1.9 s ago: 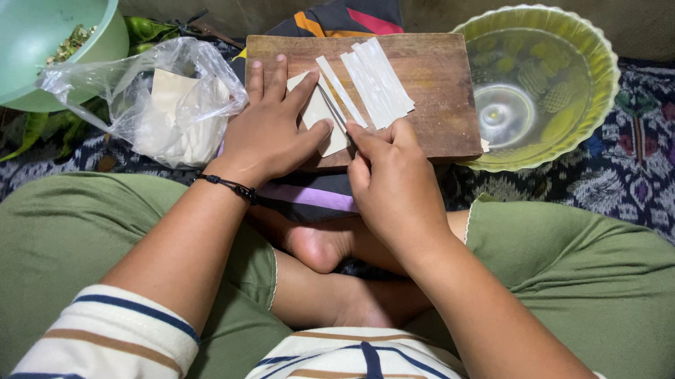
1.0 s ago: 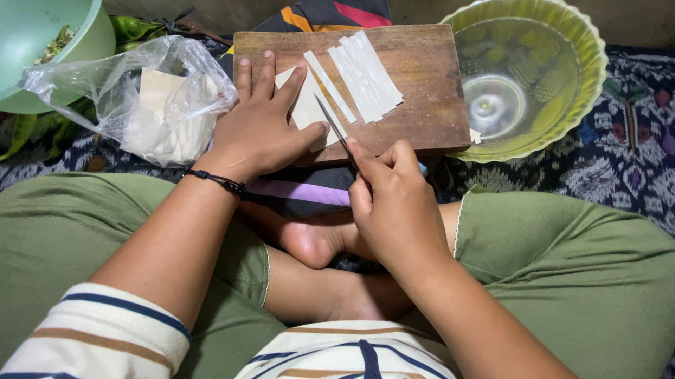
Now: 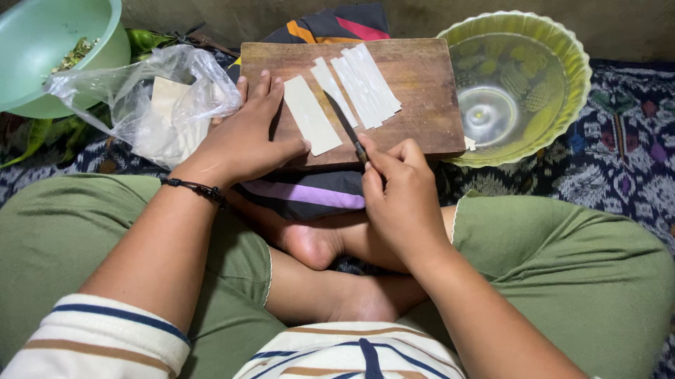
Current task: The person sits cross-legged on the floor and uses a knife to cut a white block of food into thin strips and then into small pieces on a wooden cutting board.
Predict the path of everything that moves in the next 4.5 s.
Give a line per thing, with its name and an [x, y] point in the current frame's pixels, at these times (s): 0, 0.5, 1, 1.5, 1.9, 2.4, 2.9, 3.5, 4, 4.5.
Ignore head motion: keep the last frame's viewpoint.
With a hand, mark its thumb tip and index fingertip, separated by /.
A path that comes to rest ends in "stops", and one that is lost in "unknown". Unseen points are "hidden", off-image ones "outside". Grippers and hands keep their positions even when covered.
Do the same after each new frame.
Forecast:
small kitchen knife: [349, 130] [379, 118] [344, 109] [342, 110] [344, 118] [349, 126] [355, 140] [357, 137] stops
flat white food sheet: [312, 116] [331, 110] [333, 110] [332, 111] [332, 113] [336, 112] stops
bunch of white food strips: [367, 85] [389, 80] stops
left hand: [304, 150]/[274, 80] [328, 143]/[300, 72] [339, 140]/[312, 73] [340, 143]/[312, 71] [336, 146]/[317, 75] [338, 146]/[317, 75] unknown
right hand: [369, 169]/[360, 136] [395, 159]/[390, 127] [363, 148]/[355, 116] [362, 146]/[352, 115] [366, 160]/[355, 128] [373, 173]/[362, 137] [380, 192]/[370, 155] [382, 183]/[372, 150] [387, 178]/[379, 147] [385, 177]/[378, 145]

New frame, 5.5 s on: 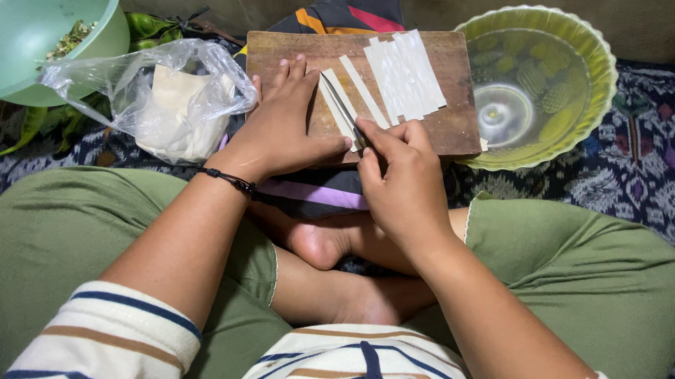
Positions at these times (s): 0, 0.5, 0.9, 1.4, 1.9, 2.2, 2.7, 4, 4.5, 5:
small kitchen knife: [347, 115] [345, 114] [346, 112] [348, 115] [350, 119] [352, 130] [353, 136] [359, 147] [360, 151] [362, 143]
left hand: [342, 146]/[309, 67] [342, 143]/[313, 68] [346, 144]/[315, 70] [347, 145]/[313, 69] [334, 121]/[326, 71] [336, 124]/[326, 72] [326, 109]/[327, 74] [340, 146]/[324, 71] [338, 148]/[324, 71] [334, 152]/[315, 72]
right hand: [368, 153]/[359, 121] [364, 150]/[357, 119] [364, 148]/[357, 116] [366, 151]/[361, 122] [369, 159]/[360, 126] [371, 172]/[361, 138] [369, 184]/[363, 147] [383, 205]/[375, 167] [378, 212]/[374, 171] [389, 193]/[383, 159]

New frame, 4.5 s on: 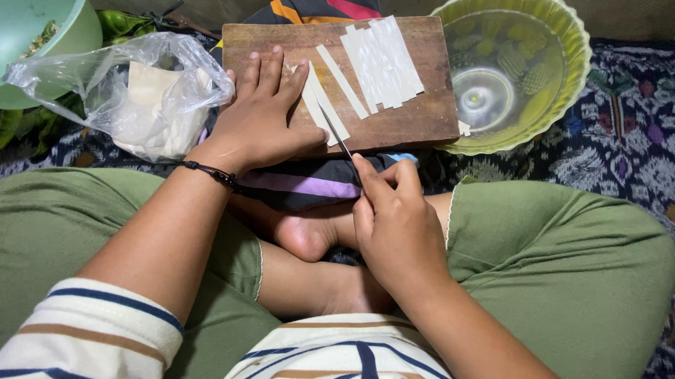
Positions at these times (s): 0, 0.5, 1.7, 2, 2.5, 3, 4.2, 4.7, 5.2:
small kitchen knife: [340, 140] [342, 132] [471, 81] [456, 80] [439, 84] [432, 85] [412, 101] [398, 108] [388, 108]
bunch of white food strips: [382, 63] [382, 63] [398, 71] [362, 81] [342, 40] [331, 27] [324, 39] stops
single white food strip: hidden hidden hidden hidden hidden hidden [337, 60] [354, 102] [357, 106]
left hand: [320, 139]/[302, 62] [316, 144]/[294, 64] [420, 65]/[406, 41] [362, 122]/[364, 53] [354, 61]/[325, 19] [342, 50]/[318, 35] [334, 81]/[319, 63] [352, 109]/[336, 98] [366, 111]/[372, 103]
right hand: [360, 200]/[355, 160] [370, 181]/[364, 148] [464, 137]/[469, 107] [452, 140]/[457, 108] [438, 142]/[444, 110] [433, 144]/[438, 110] [422, 156]/[422, 124] [413, 160]/[414, 127] [406, 165]/[398, 121]

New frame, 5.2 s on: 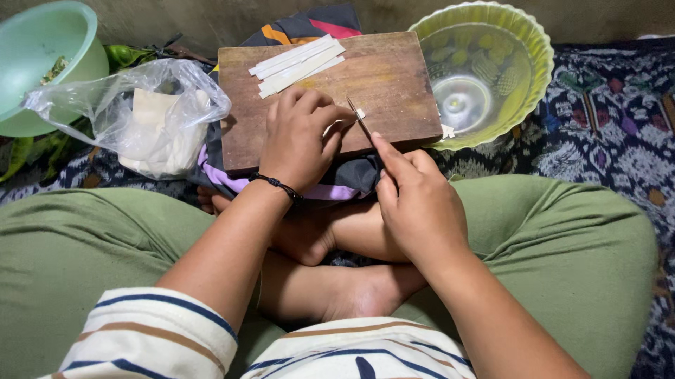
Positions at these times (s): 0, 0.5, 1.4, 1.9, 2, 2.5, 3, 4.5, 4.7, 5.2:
small kitchen knife: [363, 125] [364, 123] [362, 124] [359, 126] [357, 125] [352, 129] [351, 128] [339, 133] [350, 128] [365, 124]
single white food strip: [335, 124] [334, 126] [333, 127] [330, 128] [330, 128] [328, 130] [327, 130] [332, 129] [338, 126] [352, 122]
left hand: [344, 128]/[350, 121] [342, 133]/[352, 120] [342, 134]/[348, 123] [341, 134]/[345, 124] [340, 134]/[344, 124] [338, 132]/[338, 124] [337, 133]/[336, 123] [323, 138]/[323, 128] [326, 135]/[325, 125] [339, 132]/[339, 123]
right hand: [383, 177]/[373, 137] [384, 180]/[373, 137] [381, 183]/[370, 137] [378, 183]/[367, 139] [378, 180]/[367, 137] [371, 188]/[361, 141] [369, 184]/[360, 141] [360, 190]/[350, 144] [370, 187]/[360, 141] [385, 180]/[376, 136]

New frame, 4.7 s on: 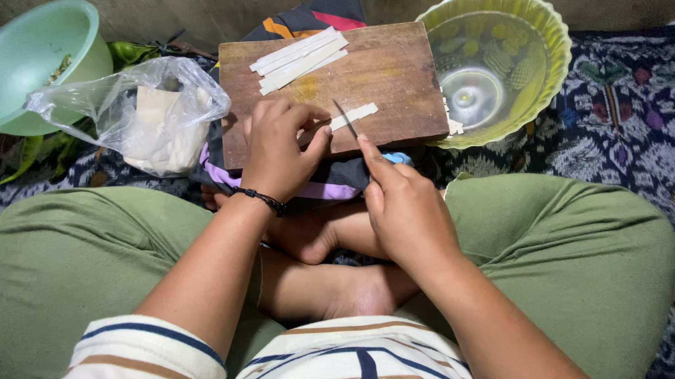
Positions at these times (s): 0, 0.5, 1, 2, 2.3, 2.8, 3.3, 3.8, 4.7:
small kitchen knife: [350, 125] [366, 121] [365, 118] [357, 122] [353, 124] [352, 124] [348, 126] [347, 129] [340, 130]
single white food strip: [337, 123] [352, 119] [354, 116] [352, 119] [353, 117] [355, 117] [355, 116] [351, 121] [350, 120]
left hand: [325, 133]/[324, 123] [339, 129]/[338, 119] [336, 133]/[343, 121] [337, 133]/[340, 125] [339, 132]/[339, 123] [339, 131]/[337, 124] [339, 128]/[333, 123] [323, 136]/[316, 129] [323, 136]/[316, 131]
right hand: [371, 187]/[360, 139] [387, 180]/[377, 134] [388, 176]/[376, 130] [380, 183]/[367, 137] [375, 187]/[362, 139] [376, 183]/[363, 135] [368, 191]/[358, 139] [370, 189]/[358, 142] [362, 194]/[351, 145]

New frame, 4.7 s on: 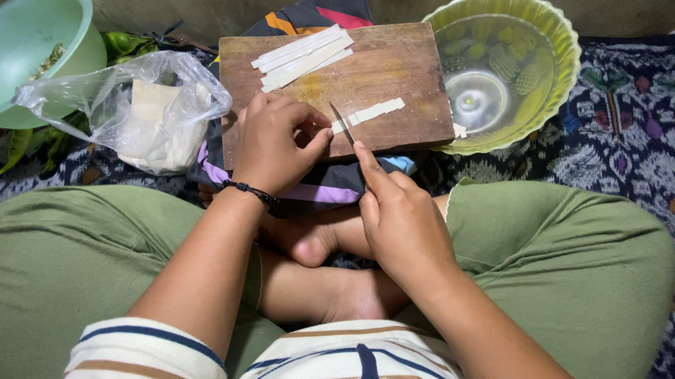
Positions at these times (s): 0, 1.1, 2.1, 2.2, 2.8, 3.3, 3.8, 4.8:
small kitchen knife: [346, 130] [339, 133] [329, 131] [329, 133] [326, 135] [324, 136] [323, 141] [333, 136]
single white food strip: [355, 119] [356, 118] [351, 118] [352, 117] [352, 119] [354, 118] [355, 118] [369, 112]
left hand: [328, 135]/[320, 129] [327, 135]/[321, 129] [302, 136]/[300, 123] [305, 136]/[304, 127] [306, 138]/[305, 130] [307, 137]/[306, 130] [308, 138]/[302, 130] [276, 97]/[268, 82]
right hand: [366, 196]/[357, 145] [361, 199]/[352, 147] [353, 195]/[342, 146] [352, 196]/[341, 145] [352, 200]/[339, 148] [352, 199]/[338, 148] [350, 205]/[337, 153] [359, 200]/[346, 148]

